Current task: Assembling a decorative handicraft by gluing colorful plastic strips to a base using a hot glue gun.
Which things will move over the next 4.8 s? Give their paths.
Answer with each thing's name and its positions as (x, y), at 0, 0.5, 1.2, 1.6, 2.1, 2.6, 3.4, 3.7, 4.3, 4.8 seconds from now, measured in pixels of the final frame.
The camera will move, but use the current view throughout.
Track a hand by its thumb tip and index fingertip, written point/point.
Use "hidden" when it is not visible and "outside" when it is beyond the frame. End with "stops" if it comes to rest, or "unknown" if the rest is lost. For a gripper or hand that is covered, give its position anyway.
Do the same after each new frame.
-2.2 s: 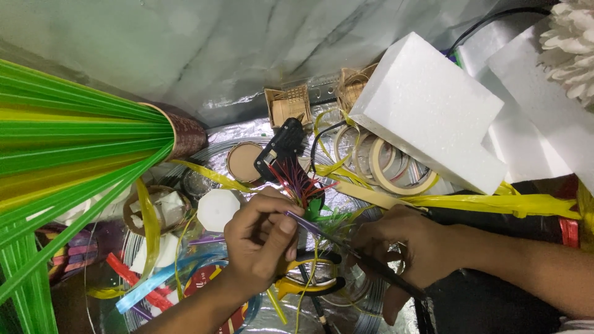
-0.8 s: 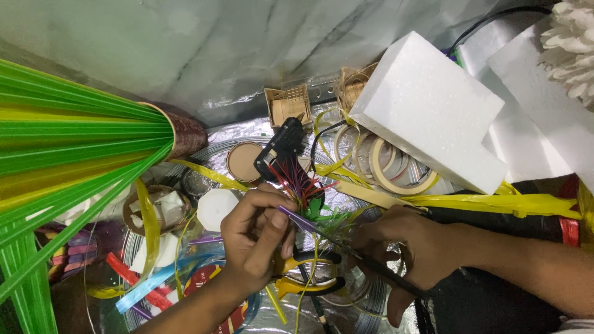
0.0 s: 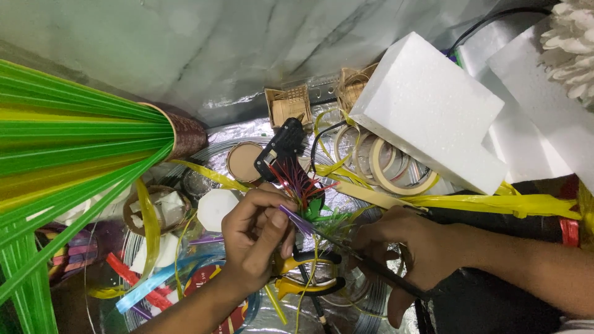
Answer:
small purple plastic strip: (296, 219) (296, 219) (296, 219) (296, 219) (298, 220) (298, 221) (302, 224) (302, 224) (305, 226) (296, 219)
left hand: (282, 214)/(292, 210) (284, 214)/(294, 210) (282, 215)/(291, 209) (282, 214)/(291, 210) (285, 217)/(293, 211) (285, 218)/(296, 210) (292, 222)/(301, 215) (291, 222)/(301, 215) (296, 225)/(306, 218) (285, 216)/(295, 210)

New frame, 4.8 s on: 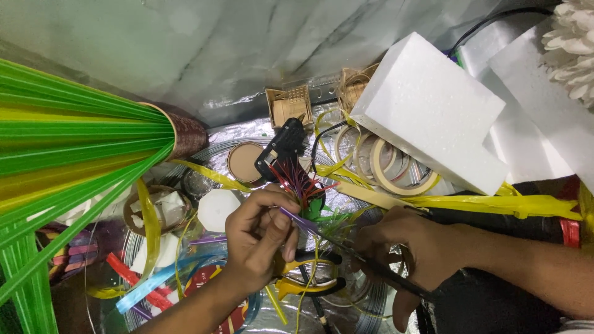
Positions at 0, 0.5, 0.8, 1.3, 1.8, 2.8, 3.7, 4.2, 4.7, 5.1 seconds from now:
left hand: (285, 216)/(295, 210) (286, 216)/(296, 213) (288, 218)/(298, 213) (288, 217)/(298, 214) (290, 218)/(300, 215) (290, 218)/(300, 215) (287, 219)/(299, 214) (294, 221)/(304, 216) stops
right hand: (406, 324)/(357, 268) (410, 324)/(359, 267) (408, 324)/(358, 265) (409, 325)/(358, 266) (408, 324)/(357, 268) (406, 324)/(354, 261) (404, 323)/(354, 263) (404, 322)/(352, 261) (397, 320)/(349, 257) (401, 321)/(354, 262)

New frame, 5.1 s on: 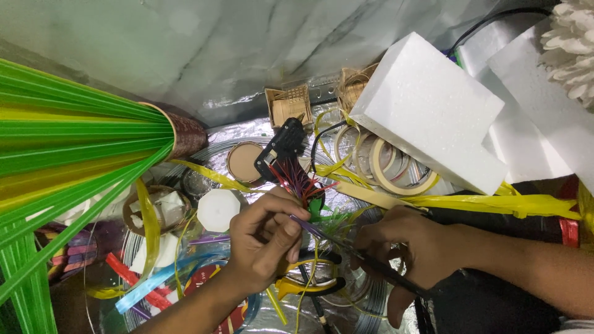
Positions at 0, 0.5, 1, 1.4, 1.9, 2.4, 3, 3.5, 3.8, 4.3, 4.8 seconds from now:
left hand: (296, 222)/(305, 217) (299, 223)/(307, 218) (292, 220)/(302, 217) (286, 217)/(299, 212) (291, 219)/(301, 216) (292, 217)/(303, 212) (294, 216)/(301, 212) (289, 218)/(293, 214) (287, 217)/(293, 213) (290, 222)/(289, 216) (292, 225)/(297, 214)
right hand: (400, 321)/(353, 262) (398, 321)/(352, 260) (405, 324)/(360, 269) (411, 325)/(358, 269) (408, 325)/(362, 270) (408, 323)/(355, 269) (405, 326)/(357, 259) (404, 324)/(349, 257) (408, 325)/(361, 267) (385, 321)/(347, 247) (386, 322)/(344, 250)

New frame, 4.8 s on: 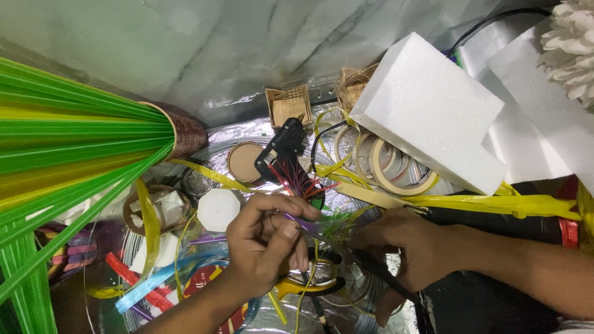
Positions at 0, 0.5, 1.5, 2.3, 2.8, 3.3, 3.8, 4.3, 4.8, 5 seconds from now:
small purple plastic strip: (302, 224) (300, 221) (298, 216) (297, 214) stops
right hand: (385, 322)/(343, 250) (388, 318)/(346, 250) (392, 321)/(343, 247) (396, 320)/(347, 253) (401, 321)/(352, 259) (397, 320)/(349, 250) (401, 321)/(352, 257) (401, 321)/(354, 264) (399, 319)/(353, 262) (398, 319)/(351, 259)

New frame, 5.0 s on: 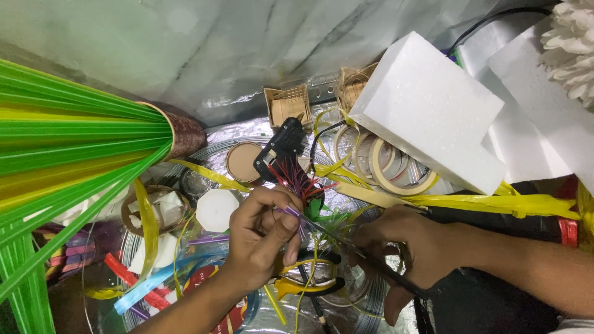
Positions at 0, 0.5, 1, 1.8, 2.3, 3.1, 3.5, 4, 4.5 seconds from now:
right hand: (398, 320)/(351, 260) (395, 318)/(354, 258) (398, 319)/(351, 254) (392, 316)/(351, 256) (390, 316)/(350, 253) (392, 313)/(345, 245) (389, 315)/(352, 255) (386, 313)/(348, 243) (383, 314)/(350, 255)

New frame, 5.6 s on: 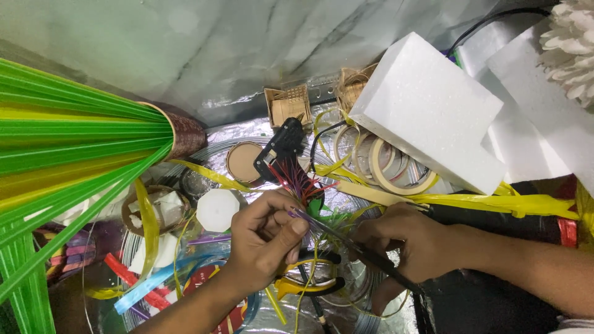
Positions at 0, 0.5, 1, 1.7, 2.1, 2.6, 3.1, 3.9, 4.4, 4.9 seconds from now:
small purple plastic strip: (298, 214) (296, 216) (299, 218) (301, 221) (299, 222) (296, 214) (298, 214) (292, 203) stops
left hand: (304, 222)/(299, 223) (289, 216)/(289, 216) (293, 219)/(291, 216) (295, 221)/(291, 221) (298, 223)/(301, 224) (299, 222)/(293, 220) (300, 223)/(302, 217) (289, 210)/(284, 205) (293, 214)/(288, 201) (292, 212)/(293, 214)
right hand: (382, 313)/(347, 249) (395, 315)/(351, 257) (386, 307)/(363, 256) (387, 308)/(358, 256) (382, 311)/(358, 260) (370, 310)/(350, 253) (378, 309)/(352, 253) (356, 293)/(350, 248) (359, 294)/(344, 246) (356, 290)/(341, 245)

